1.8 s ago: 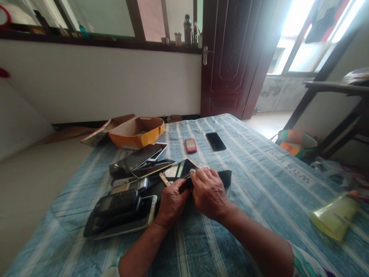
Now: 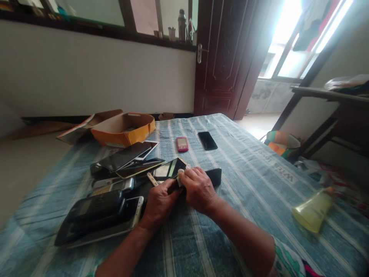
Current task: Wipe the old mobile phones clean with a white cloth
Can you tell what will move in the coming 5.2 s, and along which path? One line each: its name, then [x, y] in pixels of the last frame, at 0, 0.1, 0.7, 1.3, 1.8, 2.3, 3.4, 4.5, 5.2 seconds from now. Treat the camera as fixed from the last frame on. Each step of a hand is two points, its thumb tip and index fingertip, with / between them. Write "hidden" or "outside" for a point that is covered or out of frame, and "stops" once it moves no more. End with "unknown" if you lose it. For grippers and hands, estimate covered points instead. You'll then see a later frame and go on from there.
black smartphone: [198, 181] [199, 180] [193, 182] [193, 178] [198, 176] [193, 185] [199, 188] [206, 184] [198, 177]
white cloth: [182, 176] [185, 176] [212, 171] [208, 164] [182, 175] [205, 175] [216, 172] [199, 181] [200, 167]
left hand: [182, 188]/[182, 184] [182, 188]/[183, 184] [182, 187]/[183, 184] [181, 184]/[181, 181] [179, 183]/[182, 181] [182, 189]/[185, 187] [182, 197]/[190, 197] [183, 198]/[191, 197] [184, 186]/[187, 187]
right hand: [183, 182]/[178, 176] [187, 181]/[181, 175] [216, 169]/[207, 167] [214, 166]/[204, 163] [186, 179]/[179, 178] [213, 175]/[203, 172] [221, 182]/[211, 173] [203, 195]/[193, 185] [203, 178]/[193, 170]

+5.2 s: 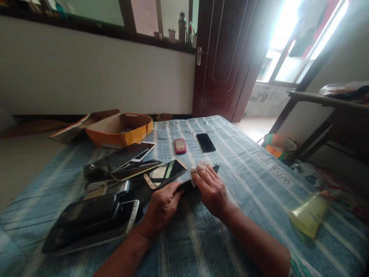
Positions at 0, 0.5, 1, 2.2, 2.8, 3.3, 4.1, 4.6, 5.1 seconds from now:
white cloth: [199, 170] [203, 166] [214, 168] [222, 167] [214, 163] [188, 182] [204, 169] [202, 167] [194, 171]
left hand: [182, 190]/[185, 191] [182, 189]/[185, 188] [183, 189]/[184, 188] [187, 189]/[187, 186] [189, 190]/[189, 189] [186, 191]/[187, 194] stops
right hand: [201, 181]/[191, 173] [206, 176]/[197, 167] [219, 166]/[213, 160] [220, 168]/[217, 161] [219, 165]/[209, 163] [195, 184]/[184, 180] [205, 172]/[200, 171] [199, 179]/[193, 171] [198, 180]/[185, 177]

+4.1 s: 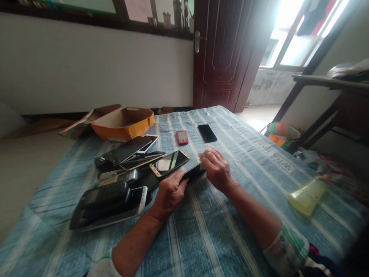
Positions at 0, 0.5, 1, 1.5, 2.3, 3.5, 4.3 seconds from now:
black smartphone: [195, 172] [196, 169] [196, 169] [195, 172] [198, 170] [196, 168] [210, 157]
white cloth: [204, 157] [203, 156] [194, 159] [202, 157] [210, 153] [212, 153] [215, 161]
left hand: [187, 178]/[189, 177] [186, 178]/[189, 179] [186, 178]/[189, 177] [186, 179]/[189, 180] [186, 179]/[189, 180] [185, 176]/[187, 178] [208, 159]/[209, 160]
right hand: [206, 160]/[201, 159] [200, 166]/[194, 160] [199, 167]/[186, 164] [206, 162]/[195, 161] [215, 157]/[203, 155] [217, 155]/[210, 148] [216, 157]/[210, 151]

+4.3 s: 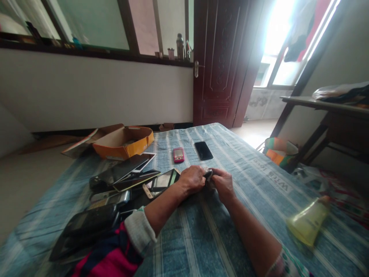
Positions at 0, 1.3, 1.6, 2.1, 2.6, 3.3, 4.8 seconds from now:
black smartphone: [206, 177] [181, 190] [179, 194] [177, 195] [181, 189] [177, 196] [181, 186]
white cloth: [211, 181] [187, 169] [180, 172] [174, 175] [192, 164] [176, 174] [189, 182]
left hand: [203, 179]/[204, 181] [178, 192]/[185, 189] [177, 192]/[184, 190] [176, 192]/[182, 195] [176, 190]/[181, 189] [176, 191]/[182, 193] [175, 189]/[179, 189]
right hand: [212, 177]/[206, 171] [189, 179]/[180, 171] [182, 186]/[171, 177] [177, 190]/[165, 180] [193, 175]/[183, 167] [179, 190]/[166, 179] [193, 183]/[183, 175]

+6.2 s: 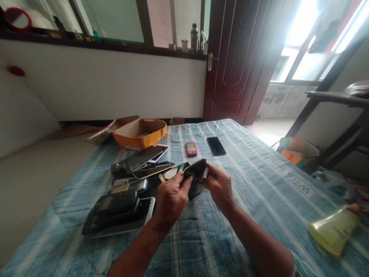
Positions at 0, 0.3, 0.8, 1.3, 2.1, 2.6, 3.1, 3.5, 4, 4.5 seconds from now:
black smartphone: [195, 176] [195, 176] [195, 175] [193, 178] [198, 180] [203, 184] [200, 184] [197, 183] [202, 185] [210, 196]
white cloth: [204, 178] [204, 177] [203, 185] [208, 182] [211, 181] [215, 182] [211, 179] [215, 190] [223, 184] [222, 181]
left hand: [190, 178]/[191, 181] [190, 178]/[191, 181] [189, 178]/[190, 179] [188, 177]/[189, 179] [193, 182]/[196, 183] [198, 184]/[200, 186] [195, 181]/[196, 182] [190, 177]/[189, 174] [193, 181]/[192, 179] [196, 208]/[192, 185]
right hand: [207, 176]/[201, 164] [208, 177]/[201, 165] [207, 185]/[198, 173] [213, 185]/[206, 181] [214, 185]/[209, 183] [217, 185]/[206, 179] [213, 183]/[205, 173] [214, 192]/[206, 184] [220, 184]/[216, 178] [223, 183]/[218, 179]

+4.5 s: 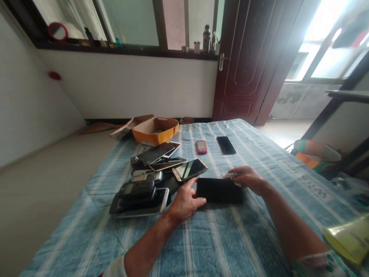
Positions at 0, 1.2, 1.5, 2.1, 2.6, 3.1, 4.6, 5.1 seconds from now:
white cloth: [232, 177] [228, 175] [220, 178] [205, 184] [233, 183] [208, 182] [212, 180] [234, 179]
right hand: [232, 180]/[227, 175] [230, 188]/[219, 179] [224, 190]/[212, 181] [208, 202]/[196, 191] [239, 196]/[226, 185] [210, 198]/[198, 188] [216, 193]/[204, 184] [240, 191]/[228, 180]

